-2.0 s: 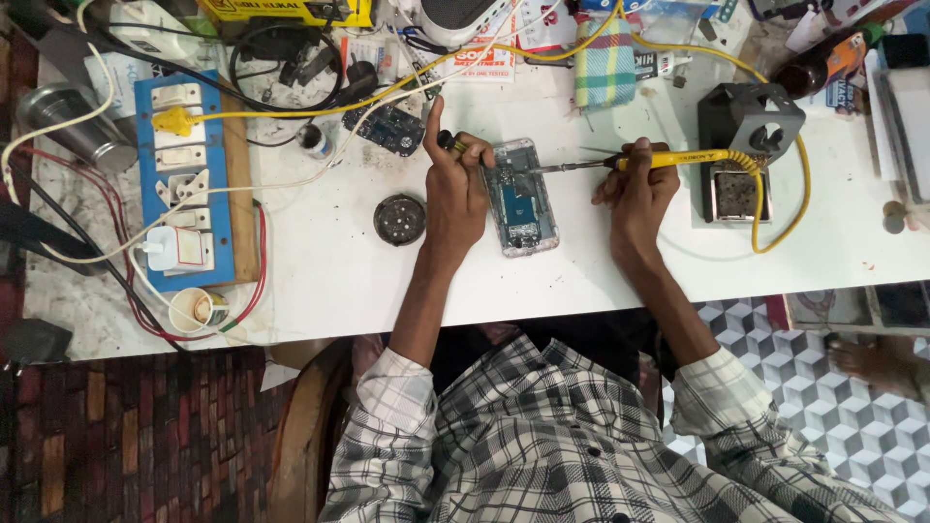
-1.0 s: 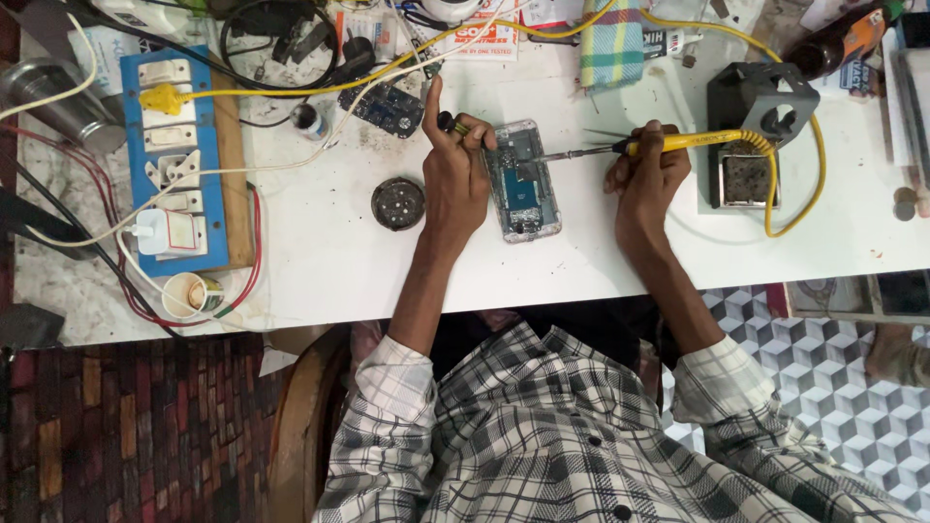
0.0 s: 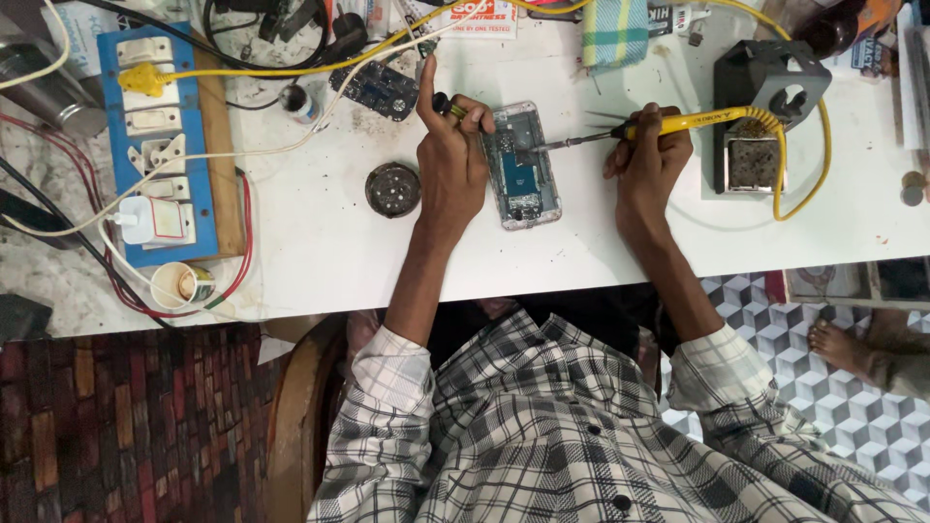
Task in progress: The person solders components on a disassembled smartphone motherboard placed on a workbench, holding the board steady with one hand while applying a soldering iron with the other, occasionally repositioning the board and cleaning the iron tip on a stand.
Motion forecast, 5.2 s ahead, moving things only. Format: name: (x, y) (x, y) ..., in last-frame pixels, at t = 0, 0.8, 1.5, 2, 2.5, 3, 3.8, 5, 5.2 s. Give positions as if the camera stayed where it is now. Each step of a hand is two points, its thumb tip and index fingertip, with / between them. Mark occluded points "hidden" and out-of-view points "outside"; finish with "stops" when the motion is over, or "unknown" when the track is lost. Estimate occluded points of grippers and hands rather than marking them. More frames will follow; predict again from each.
yellow soldering iron: (658, 125) (667, 124) (695, 159) (689, 127) (665, 126) (657, 129) (654, 129) (649, 125) (644, 127)
left hand: (468, 110)/(431, 62) (470, 109)/(431, 61) (475, 108)/(433, 63) (476, 108)/(434, 65) (485, 119)/(443, 70) stops
right hand: (654, 103)/(636, 127) (667, 104)/(644, 125) (694, 158)/(683, 144) (692, 102)/(686, 124) (672, 99)/(659, 125) (665, 104)/(651, 131) (664, 101)/(652, 127) (652, 101)/(639, 127) (646, 102)/(633, 127)

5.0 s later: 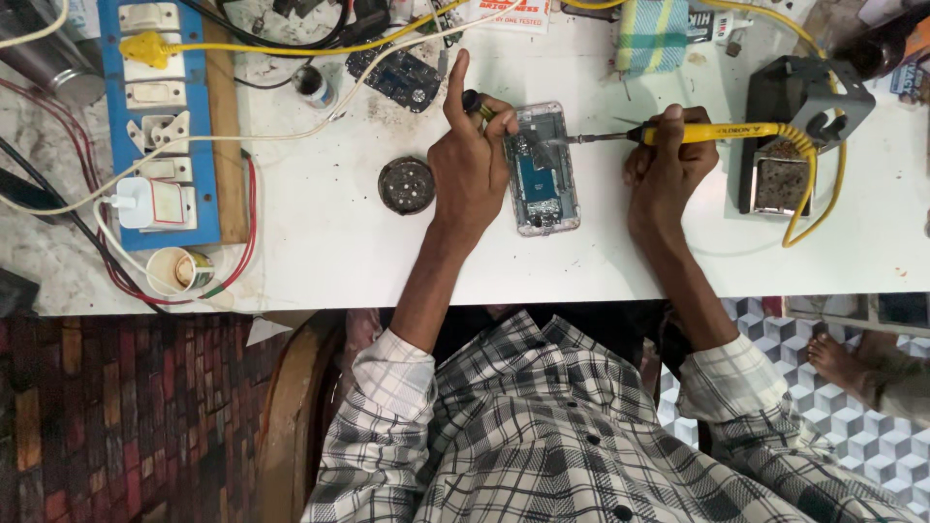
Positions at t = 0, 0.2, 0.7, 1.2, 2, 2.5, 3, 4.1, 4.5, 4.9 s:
right hand: (678, 109)/(661, 134) (671, 109)/(655, 134) (673, 103)/(654, 131) (671, 101)/(653, 129) (675, 99)/(656, 126) (671, 99)/(654, 125) (680, 97)/(666, 115) (676, 98)/(662, 122) (675, 98)/(664, 116) (670, 94)/(653, 117)

